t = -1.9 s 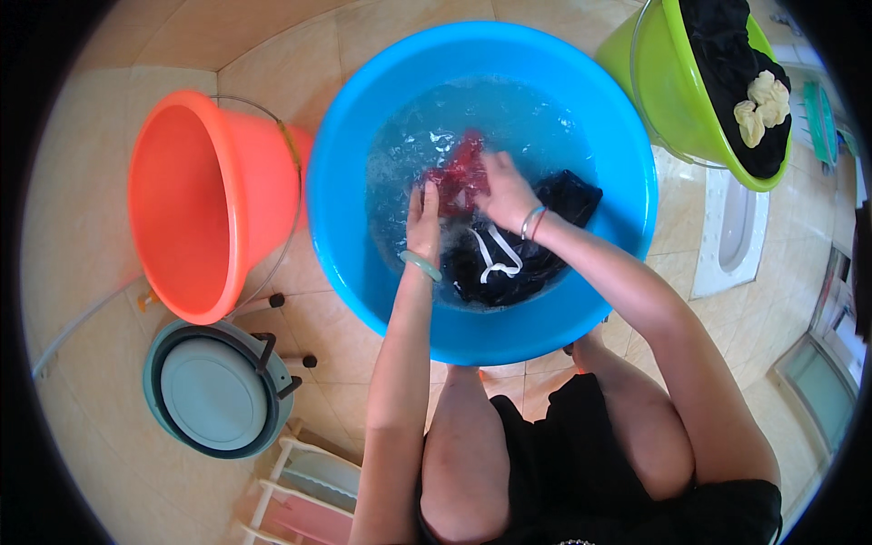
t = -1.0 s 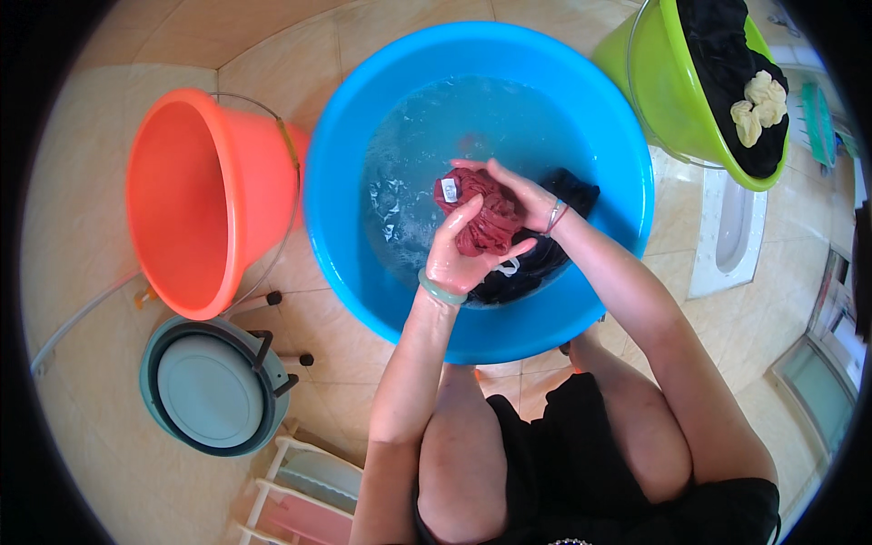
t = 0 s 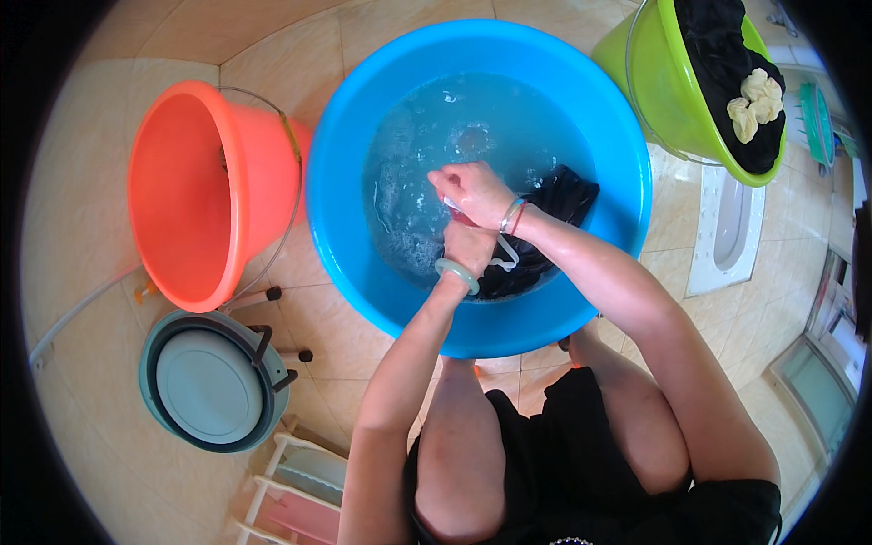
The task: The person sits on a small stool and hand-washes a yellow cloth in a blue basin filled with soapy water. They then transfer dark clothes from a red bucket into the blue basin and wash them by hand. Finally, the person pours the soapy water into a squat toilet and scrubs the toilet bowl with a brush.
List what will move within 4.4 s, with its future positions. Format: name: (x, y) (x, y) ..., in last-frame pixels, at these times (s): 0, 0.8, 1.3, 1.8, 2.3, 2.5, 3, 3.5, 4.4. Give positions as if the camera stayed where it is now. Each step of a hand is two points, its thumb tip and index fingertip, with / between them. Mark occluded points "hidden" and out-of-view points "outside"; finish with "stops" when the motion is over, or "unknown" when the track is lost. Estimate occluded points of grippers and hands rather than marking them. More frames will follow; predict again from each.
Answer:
dark red cloth: (461, 215) (184, 219) hidden hidden hidden hidden hidden hidden hidden
black garment with white drawstring: (529, 252) (529, 252) (528, 237) (485, 213) (495, 216) (479, 213) (460, 207) (468, 208) (486, 203)
left hand: (499, 215)/(491, 212) (161, 268)/(188, 191) (514, 263)/(499, 208) (408, 202)/(405, 198) (456, 181)/(437, 165) (408, 195)/(394, 192) (411, 174)/(423, 161) (442, 183)/(476, 175) (428, 181)/(447, 170)
right hand: (431, 177)/(443, 195) (263, 148)/(245, 149) (521, 221)/(522, 179) (537, 153)/(550, 143) (521, 156)/(523, 142) (532, 151)/(548, 123) (456, 185)/(461, 166) (407, 272)/(423, 258) (473, 171)/(494, 149)

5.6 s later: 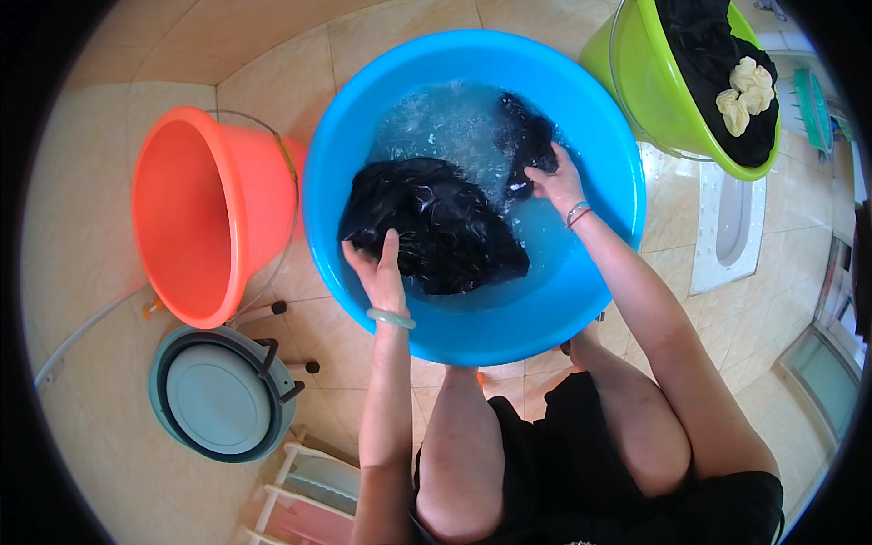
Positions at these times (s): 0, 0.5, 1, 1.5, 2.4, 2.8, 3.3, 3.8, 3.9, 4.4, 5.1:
black garment with white drawstring: (431, 225) (399, 216) stops
small black cloth: (525, 143) (522, 147) (528, 136) (498, 169) (483, 181) (463, 184) (457, 193) (464, 174) (462, 190) (460, 199) (470, 185)
left hand: (391, 233)/(350, 227) (446, 249)/(446, 234) (488, 229)/(488, 218) (480, 193)/(472, 189) (445, 175)/(459, 176) (433, 175)/(458, 173) (433, 186)/(453, 173) (431, 181)/(426, 173) (437, 181)/(429, 170) (436, 181)/(454, 177) (425, 181)/(428, 172)
right hand: (521, 170)/(541, 140) (496, 246)/(498, 208) (516, 170)/(531, 154) (521, 160)/(512, 138) (509, 155)/(514, 144) (468, 195)/(476, 180) (414, 229)/(427, 231) (508, 169)/(502, 158) (515, 185)/(499, 170) (417, 269)/(433, 264) (511, 173)/(507, 162)

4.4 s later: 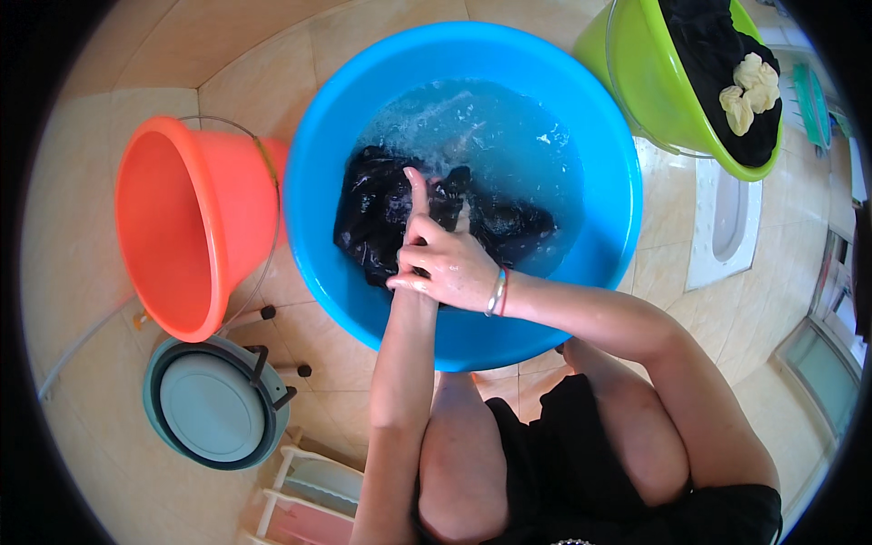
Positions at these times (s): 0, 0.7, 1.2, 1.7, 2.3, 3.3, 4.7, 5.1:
black garment with white drawstring: (381, 218) (381, 218) (381, 218) (381, 218) (381, 218) (381, 218) (448, 241) (426, 222)
small black cloth: (446, 202) (457, 184) (448, 205) (460, 176) (444, 203) (138, 259) (187, 236) (187, 236)
left hand: (421, 182)/(440, 176) (410, 182)/(414, 171) (414, 175)/(440, 182) (413, 182)/(426, 172) (412, 181)/(433, 172) (175, 324)/(182, 273) (416, 222)/(432, 209) (394, 223)/(372, 204)
right hand: (402, 276)/(419, 271) (500, 170)/(495, 159) (397, 267)/(417, 261) (501, 149)/(509, 142) (396, 286)/(413, 275) (236, 202)/(231, 172) (427, 201)/(438, 205) (480, 201)/(477, 168)

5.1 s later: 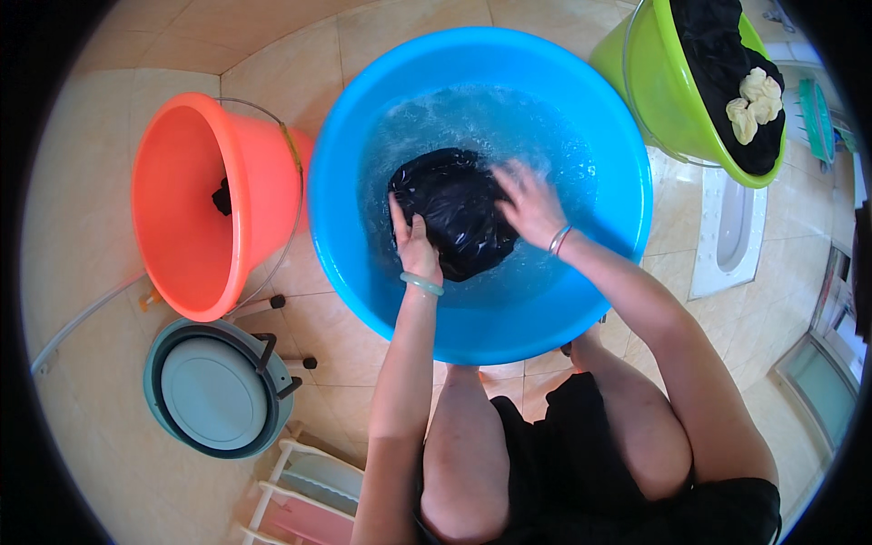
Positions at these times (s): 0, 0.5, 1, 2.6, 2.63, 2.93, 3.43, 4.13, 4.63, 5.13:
black garment with white drawstring: (454, 213) (455, 207) (458, 207) (500, 247) (502, 243) (490, 222) (500, 240) (497, 224) (478, 221) (465, 218)
left hand: (420, 212)/(400, 193) (404, 189)/(445, 176) (438, 205)/(470, 197) (467, 195)/(479, 193) (485, 193)/(491, 193) (479, 246)/(466, 228) (419, 214)/(433, 203) (435, 195)/(470, 187) (445, 214)/(403, 189) (404, 200)/(451, 188)
right hand: (504, 199)/(504, 167) (439, 271)/(456, 259) (420, 227)/(441, 234) (494, 188)/(500, 195) (506, 187)/(511, 195) (516, 187)/(529, 148) (483, 178)/(495, 156) (416, 268)/(434, 266) (503, 169)/(523, 127) (446, 265)/(436, 245)

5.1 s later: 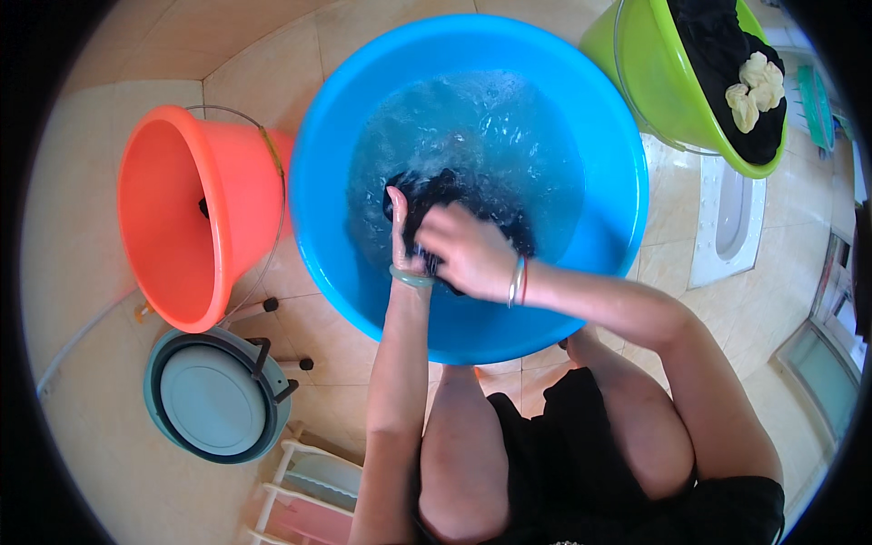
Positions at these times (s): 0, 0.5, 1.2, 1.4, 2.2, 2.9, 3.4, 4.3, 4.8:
black garment with white drawstring: (452, 215) (460, 200) (457, 212) (444, 217) (469, 206) (476, 211) (381, 202) (220, 198) (220, 198)
left hand: (389, 197)/(438, 183) (424, 185)/(443, 172) (403, 217)/(450, 208) (397, 217)/(451, 201) (440, 208)/(440, 191) (438, 205)/(448, 189) (298, 234)/(329, 200) (264, 223)/(291, 193) (282, 233)/(312, 203)
right hand: (436, 263)/(425, 243) (407, 266)/(422, 261) (495, 213)/(486, 177) (457, 224)/(439, 197) (479, 196)/(506, 127) (470, 187)/(460, 167) (327, 197)/(317, 181) (469, 93)/(493, 42) (402, 58)/(429, 20)

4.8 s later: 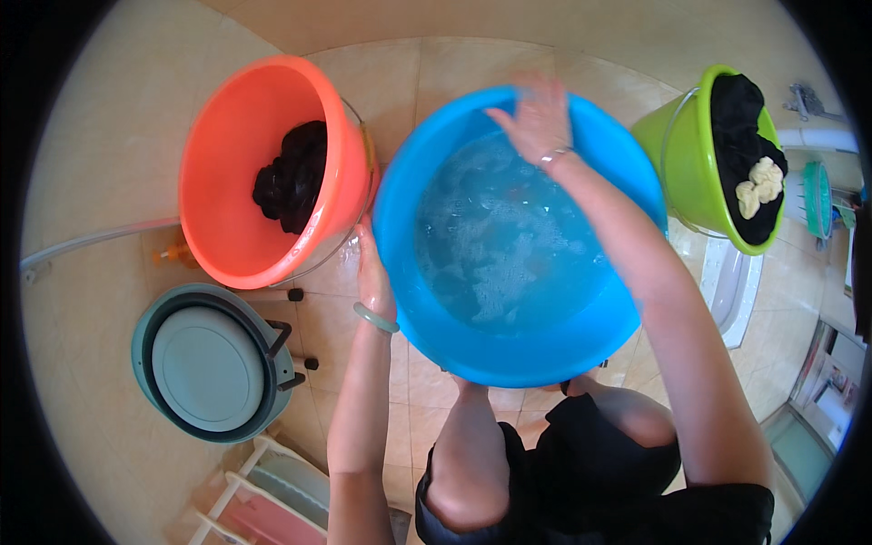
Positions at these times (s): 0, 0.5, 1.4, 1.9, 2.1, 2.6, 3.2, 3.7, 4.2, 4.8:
large blue plastic basin: (519, 237) (519, 237) (519, 237) (519, 237) (519, 237) (528, 236) (518, 238) (520, 239) (524, 261) (598, 325)
small orange plastic chair: hidden (557, 420) (557, 420) (557, 420) (557, 420) (557, 420) (557, 420) (527, 519) (509, 522) (509, 522)
left hand: (357, 224)/(380, 208) (393, 245)/(373, 229) (394, 236)/(375, 223) (389, 239)/(377, 231) (391, 245)/(374, 234) (436, 319)/(392, 308) (481, 346)/(460, 357) (526, 465)/(509, 460) (521, 402)/(510, 393) (594, 415)/(577, 412)
right hand: (493, 107)/(519, 81) (448, 373)/(436, 331) (560, 346)/(554, 324) (574, 161)/(564, 148) (590, 191)/(580, 180) (635, 235)/(639, 234) (636, 238)/(641, 236) (633, 234)/(641, 223) (616, 306)/(627, 292) (671, 360)/(677, 349)

